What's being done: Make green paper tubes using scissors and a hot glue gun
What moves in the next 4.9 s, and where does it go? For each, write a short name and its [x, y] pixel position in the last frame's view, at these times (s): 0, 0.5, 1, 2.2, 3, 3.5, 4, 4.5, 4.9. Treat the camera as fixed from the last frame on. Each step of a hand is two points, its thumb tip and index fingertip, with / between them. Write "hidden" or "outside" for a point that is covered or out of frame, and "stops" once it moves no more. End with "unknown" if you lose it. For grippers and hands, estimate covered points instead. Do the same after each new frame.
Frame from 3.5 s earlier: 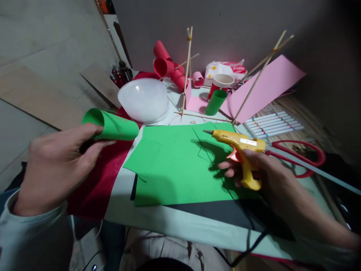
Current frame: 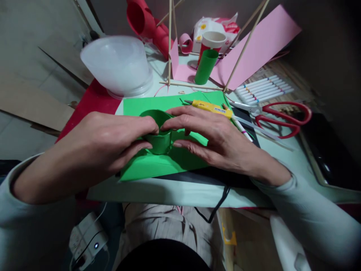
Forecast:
large green paper tube: [157, 132] [157, 133] [154, 134] [197, 101] [214, 147] [217, 129] [188, 121] [189, 118] [202, 111]
small green paper rectangle: [161, 156] [161, 156] [161, 156] hidden [169, 129] [179, 133] [190, 150] [186, 147] [201, 148]
right hand: [175, 144]/[161, 132] [178, 140]/[161, 138] [184, 142]/[161, 137] unknown

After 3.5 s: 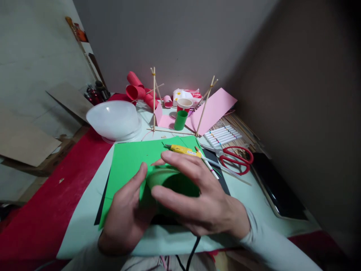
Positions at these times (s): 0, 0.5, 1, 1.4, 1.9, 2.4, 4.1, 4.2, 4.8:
large green paper tube: [170, 185] [161, 171] [163, 168] [168, 166] [158, 164] [168, 184] [168, 173] stops
small green paper rectangle: [147, 190] [158, 195] [156, 190] [160, 191] [160, 191] [162, 213] [147, 183] stops
right hand: [170, 210]/[153, 200] [163, 200]/[186, 131] [162, 192]/[174, 135] [169, 190]/[177, 134] [176, 189]/[177, 135] [195, 178]/[184, 176] [175, 187]/[168, 192] [175, 185]/[169, 191] [170, 186]/[168, 191]

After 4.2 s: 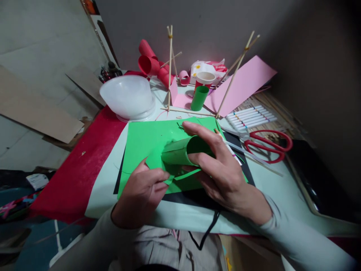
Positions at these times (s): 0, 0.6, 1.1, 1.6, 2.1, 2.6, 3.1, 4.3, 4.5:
large green paper tube: [185, 152] [183, 154] [204, 140] [193, 145] [189, 160] [189, 156] [206, 161] [183, 211] [177, 200]
small green paper rectangle: [161, 160] [162, 161] [182, 146] [170, 150] [163, 157] [169, 170] [185, 185] hidden [177, 267]
left hand: [166, 180]/[164, 194] [171, 177]/[165, 185] [169, 164]/[160, 148] [181, 165]/[164, 151] [186, 172]/[144, 124] [168, 155]/[156, 130] [188, 174]/[197, 128] unknown
right hand: [194, 166]/[187, 170] [188, 165]/[186, 170] [205, 142]/[222, 152] [201, 157]/[219, 166] [190, 173]/[207, 156] [188, 191]/[220, 121] [191, 184]/[253, 102] unknown

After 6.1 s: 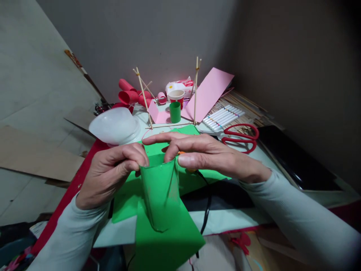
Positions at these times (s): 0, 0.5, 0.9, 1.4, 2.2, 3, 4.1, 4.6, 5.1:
large green paper tube: [161, 192] [172, 191] [172, 183] [167, 177] [165, 171] [143, 131] [151, 142] [158, 144] [134, 154]
small green paper rectangle: [166, 233] [178, 222] [174, 212] [167, 203] [164, 194] [167, 134] [168, 132] [166, 128] [154, 140]
left hand: [141, 163]/[143, 173] [147, 169]/[155, 171] [158, 168]/[160, 176] [159, 162]/[159, 164] [151, 158]/[161, 156] [119, 153]/[127, 146] [128, 134]/[128, 118] [137, 145]/[137, 122] [128, 143]/[138, 125]
right hand: [173, 168]/[171, 175] [168, 165]/[182, 174] [167, 167]/[174, 177] [165, 162]/[168, 172] [164, 160]/[163, 166] [173, 130]/[163, 124] [177, 138]/[163, 128] [178, 139]/[165, 128] [166, 159]/[156, 137]

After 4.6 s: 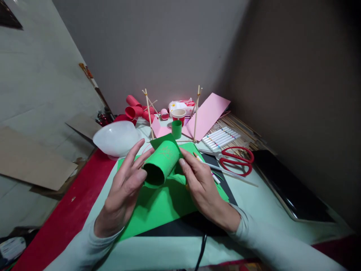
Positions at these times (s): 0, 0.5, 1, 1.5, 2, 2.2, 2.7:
large green paper tube: [161, 163] [138, 173] [124, 166] [117, 160] [118, 160] [112, 163] [106, 169]
small green paper rectangle: [169, 148] [158, 160] [147, 158] [139, 155] [142, 155] [139, 156] [136, 158]
red-handled scissors: [231, 160] [231, 160] [231, 160] [231, 160] [233, 156] [224, 155] [236, 148]
left hand: [143, 165]/[143, 140] [134, 162]/[143, 143] [116, 156]/[130, 139] [108, 149]/[116, 137] [104, 149]/[118, 139] [93, 152]/[123, 141] [78, 163]/[120, 135]
right hand: [180, 160]/[169, 148] [168, 180]/[160, 157] [208, 163]/[206, 163] [213, 174]/[215, 172] [230, 164]/[226, 163] [230, 161]/[228, 157] [243, 157]/[238, 145]

